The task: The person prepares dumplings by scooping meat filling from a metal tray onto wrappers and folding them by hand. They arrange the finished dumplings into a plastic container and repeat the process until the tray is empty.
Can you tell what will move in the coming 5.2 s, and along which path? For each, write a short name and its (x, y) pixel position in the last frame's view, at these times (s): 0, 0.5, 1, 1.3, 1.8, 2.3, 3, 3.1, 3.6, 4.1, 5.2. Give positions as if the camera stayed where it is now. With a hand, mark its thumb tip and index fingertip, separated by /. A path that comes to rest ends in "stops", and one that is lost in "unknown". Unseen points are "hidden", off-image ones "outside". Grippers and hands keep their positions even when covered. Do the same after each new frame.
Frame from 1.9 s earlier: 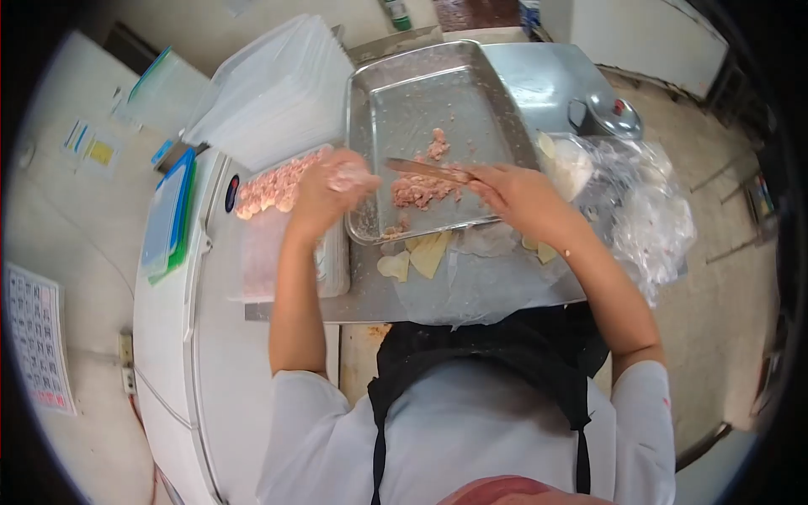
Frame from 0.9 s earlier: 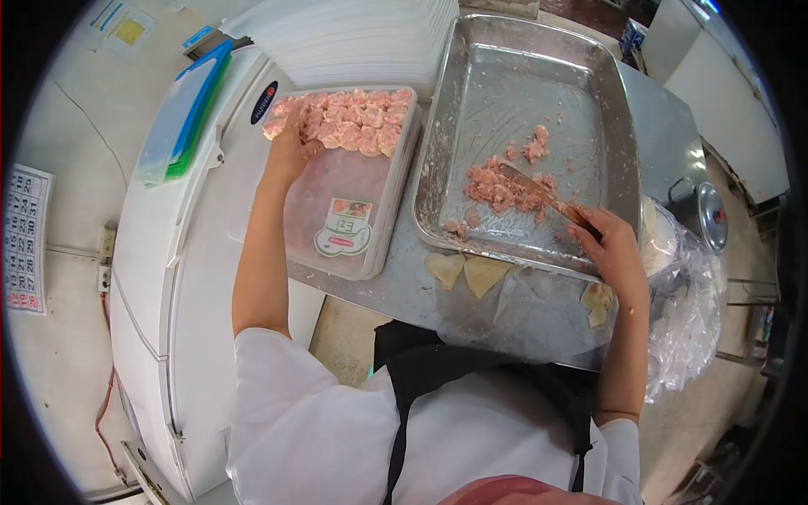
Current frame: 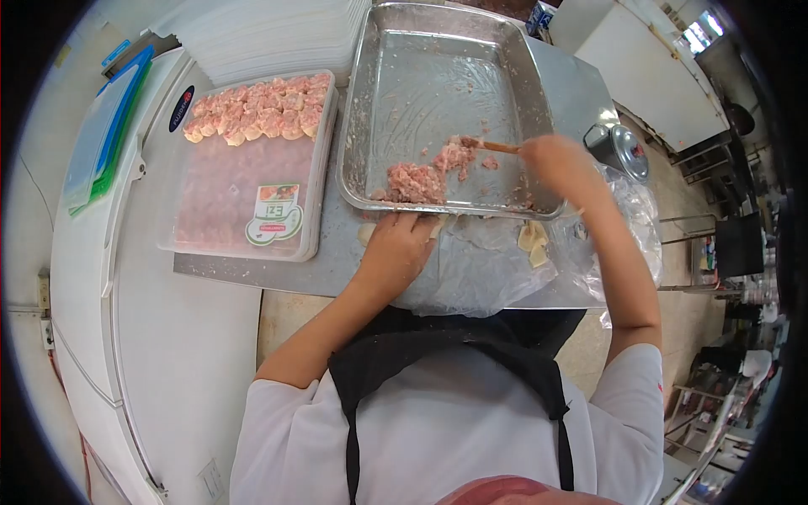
wooden spatula: (492, 146) (491, 200) (474, 138) (466, 132) (471, 136) (470, 138) (470, 138) (468, 137) (485, 117) (523, 139) (531, 136)
round dumpling wrapper: (367, 234) (367, 234) (384, 227) (394, 224) (412, 218) (384, 235) (431, 197) (426, 203) (427, 217) (382, 175) (386, 93)
stack of yellow wrappers: (432, 229) (432, 232) (432, 251) stops
pile of minced meat filling: (417, 183) (422, 183) (419, 164) stops
left hand: (433, 250)/(439, 219) (441, 265)/(454, 247) (422, 230)/(429, 212) (426, 219)/(431, 201) (424, 218)/(422, 206) (406, 221)/(405, 205) (423, 177)/(435, 177) (418, 184)/(429, 184) (427, 233)/(429, 220) (377, 136)/(400, 133) (374, 64)/(391, 68)
right hand: (519, 171)/(519, 170) (526, 208)/(532, 206) (509, 169)/(511, 162) (500, 151)/(501, 151) (502, 154)/(504, 154) (500, 158)/(500, 153) (500, 157)/(499, 151) (501, 157)/(499, 152) (520, 138)/(519, 135) (552, 149)/(560, 157) (550, 143)/(552, 142)

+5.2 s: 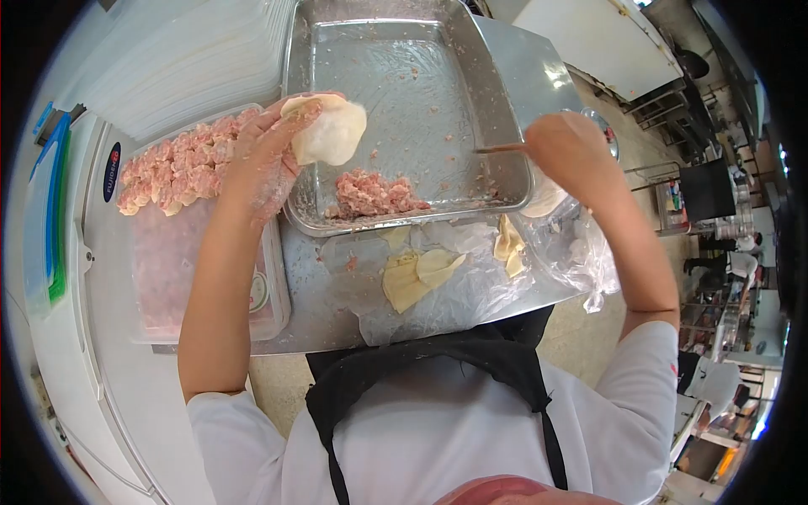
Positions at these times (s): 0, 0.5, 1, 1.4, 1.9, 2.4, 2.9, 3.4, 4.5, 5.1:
wooden spatula: (501, 149) (493, 169) (491, 162) (434, 153) (371, 195) (373, 210) (360, 128) (369, 155) (426, 161) (407, 145)
round dumpling wrapper: (328, 130) (308, 117) (332, 139) (313, 116) (294, 106) (287, 111) (300, 120) (320, 141) (345, 152) (345, 159)
pile of minced meat filling: (375, 194) (375, 194) (375, 194) (375, 194) (369, 195) (361, 197) (391, 194) stops
left hand: (307, 103)/(329, 97) (287, 101)/(306, 96) (327, 125)/(325, 113) (302, 111)/(302, 96) (274, 96)/(282, 83) (269, 95)/(287, 80) (220, 97)/(292, 75) (258, 87)/(332, 101) (378, 177)/(371, 141) (381, 191)/(364, 179)
right hand: (524, 156)/(526, 153) (524, 163)/(540, 165) (519, 166)/(532, 165) (476, 159)/(490, 162) (415, 188)/(431, 185) (395, 205)/(413, 204) (387, 145)/(380, 134) (428, 182)/(420, 159) (463, 178)/(468, 174) (472, 187)/(472, 157)

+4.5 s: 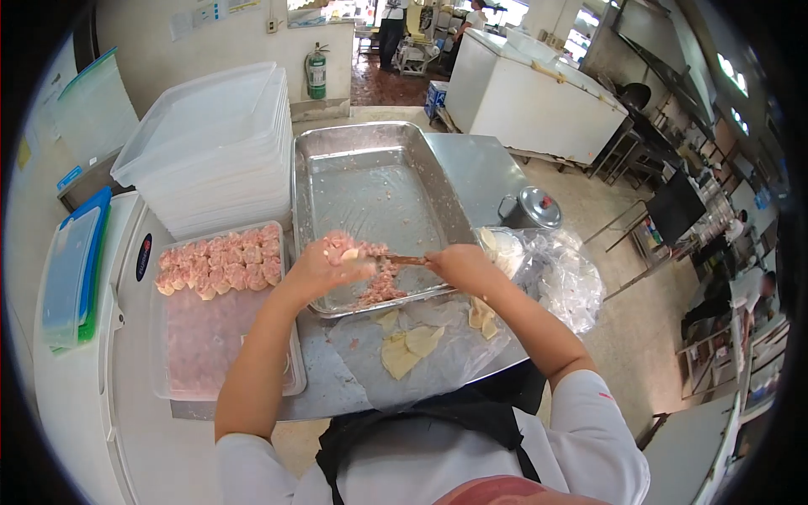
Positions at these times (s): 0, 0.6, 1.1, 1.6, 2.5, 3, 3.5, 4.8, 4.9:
wooden spatula: (401, 259) (381, 243) (395, 256) (396, 245) (389, 238) (384, 253) (382, 259) (394, 234) (398, 229)
round dumpling wrapper: (343, 252) (344, 258) (356, 258) (340, 253) (314, 241) (174, 275) (186, 285) hidden hidden
left hand: (366, 267)/(360, 245) (369, 278)/(357, 272) (375, 276)/(374, 260) (359, 270)/(346, 260) (336, 264)/(322, 243) (187, 285)/(161, 261) (198, 289)/(174, 260) (394, 282)/(395, 271) (403, 285)/(403, 274)
right hand: (430, 267)/(435, 264) (427, 263)/(424, 244) (437, 274)/(427, 260) (419, 256)/(415, 244) (413, 250)/(412, 244) (415, 259)/(413, 253) (412, 260)/(410, 254) (424, 249)/(419, 244) (425, 245)/(420, 239)

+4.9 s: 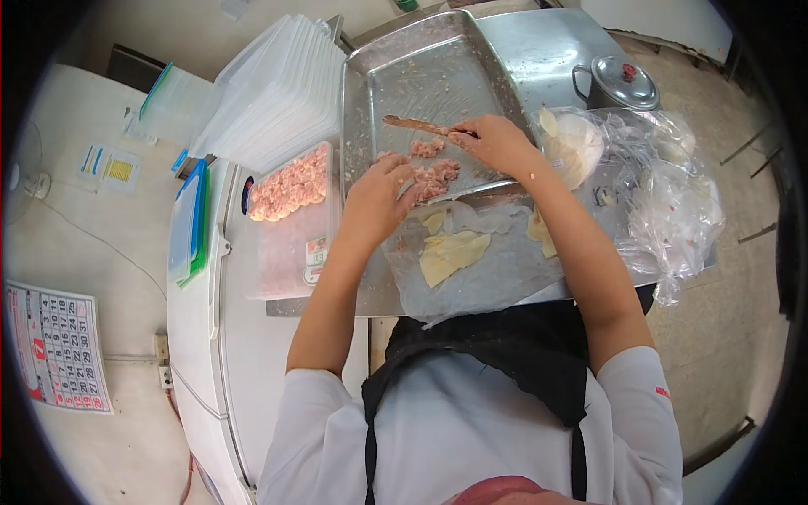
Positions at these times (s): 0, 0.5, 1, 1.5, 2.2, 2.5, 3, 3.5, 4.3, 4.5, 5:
wooden spatula: (420, 125) (423, 128) (422, 131) (427, 133) (422, 153) (422, 179) (421, 144) (416, 194) (463, 139) (398, 196) (405, 184)
round dumpling wrapper: (468, 247) (469, 241) (406, 206) (361, 127) (360, 117) (365, 122) (358, 127) (363, 127) (342, 127) (341, 128) (348, 126)
pile of minced meat filling: (433, 179) (433, 179) (433, 179) (433, 179) (416, 187) (410, 190) (421, 190) (402, 194) (381, 182) (380, 185) (390, 190)
left hand: (416, 186)/(414, 173) (460, 254)/(460, 234) (400, 205)/(408, 197) (338, 117)/(350, 116) (335, 115)/(348, 110) (345, 120)/(355, 114) (340, 122)/(349, 117) (346, 122)/(349, 118) (327, 126)/(329, 121) (326, 127)/(328, 122) (328, 125)/(333, 118)
right hand: (453, 137)/(457, 131) (451, 139)/(456, 131) (455, 144)/(459, 135) (456, 149)/(458, 141) (441, 143)/(460, 139) (444, 171)/(463, 167) (441, 141)/(461, 135) (431, 190)/(453, 187) (484, 135)/(499, 132) (419, 190)/(439, 187) (427, 175)/(441, 171)

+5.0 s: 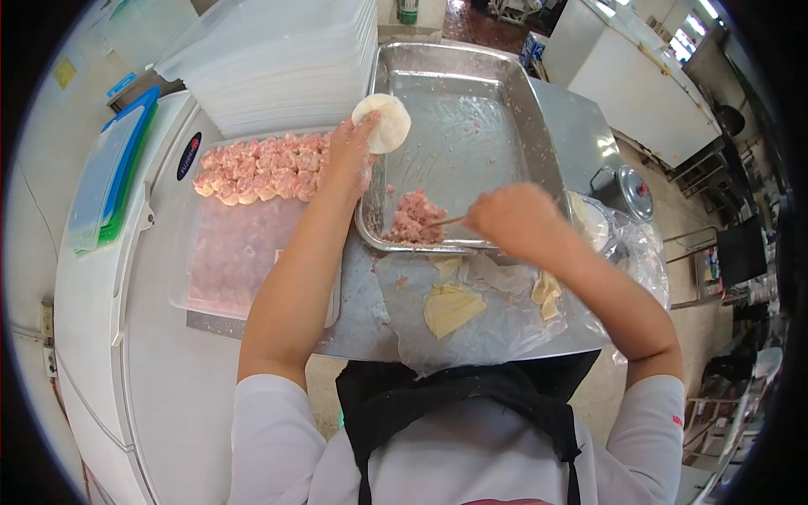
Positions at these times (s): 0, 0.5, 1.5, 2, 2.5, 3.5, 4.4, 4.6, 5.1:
wooden spatula: (447, 221) (443, 180) (453, 229) (448, 196) (462, 219) (452, 169) (470, 166) (513, 167) (464, 166)
round dumpling wrapper: (381, 124) (397, 129) (393, 124) (392, 123) (402, 128) (413, 134) (433, 152) stops
pile of minced meat filling: (415, 218) (419, 216) (417, 229) (422, 236) stops
left hand: (374, 113)/(375, 106) (391, 121)/(390, 113) (388, 111)/(390, 107) (389, 114)/(386, 107) (391, 113)/(399, 110) (377, 95)/(422, 106) (449, 184)/(432, 164) (461, 178)/(455, 144) (459, 178)/(449, 155)
right hand: (481, 222)/(492, 222) (477, 191)/(489, 193) (471, 230)/(480, 241) (466, 196)/(477, 208) (477, 229)/(482, 239) (501, 198)/(501, 171) (506, 202)/(504, 187) (546, 195)/(545, 184) (513, 198)/(514, 175)

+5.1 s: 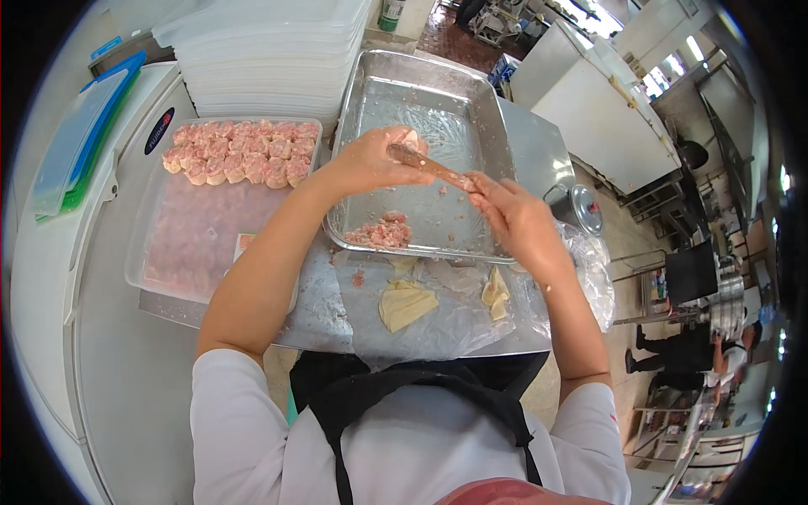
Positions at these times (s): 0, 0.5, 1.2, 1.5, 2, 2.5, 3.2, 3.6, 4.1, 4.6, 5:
wooden spatula: (433, 168) (447, 193) (452, 167) (486, 151) (452, 168) (445, 184) (446, 188) (447, 185) (445, 184) (445, 183) (454, 184)
round dumpling wrapper: (407, 146) (407, 177) (406, 162) (412, 157) (380, 113) (378, 106) (159, 180) (178, 178) (173, 172) (177, 167) (187, 165)
left hand: (427, 178)/(419, 156) (422, 202)/(424, 181) (424, 195)/(422, 161) (436, 192)/(438, 148) (336, 73)/(403, 102) (383, 97)/(403, 103) (178, 184)/(158, 165) (192, 188)/(174, 158) (189, 185)/(172, 168) (186, 180)/(167, 139) (183, 186)/(178, 145)
right hand: (475, 200)/(478, 180) (477, 219)/(473, 204) (501, 198)/(497, 180) (530, 194)/(522, 176) (482, 191)/(479, 182) (475, 199)/(476, 195) stops

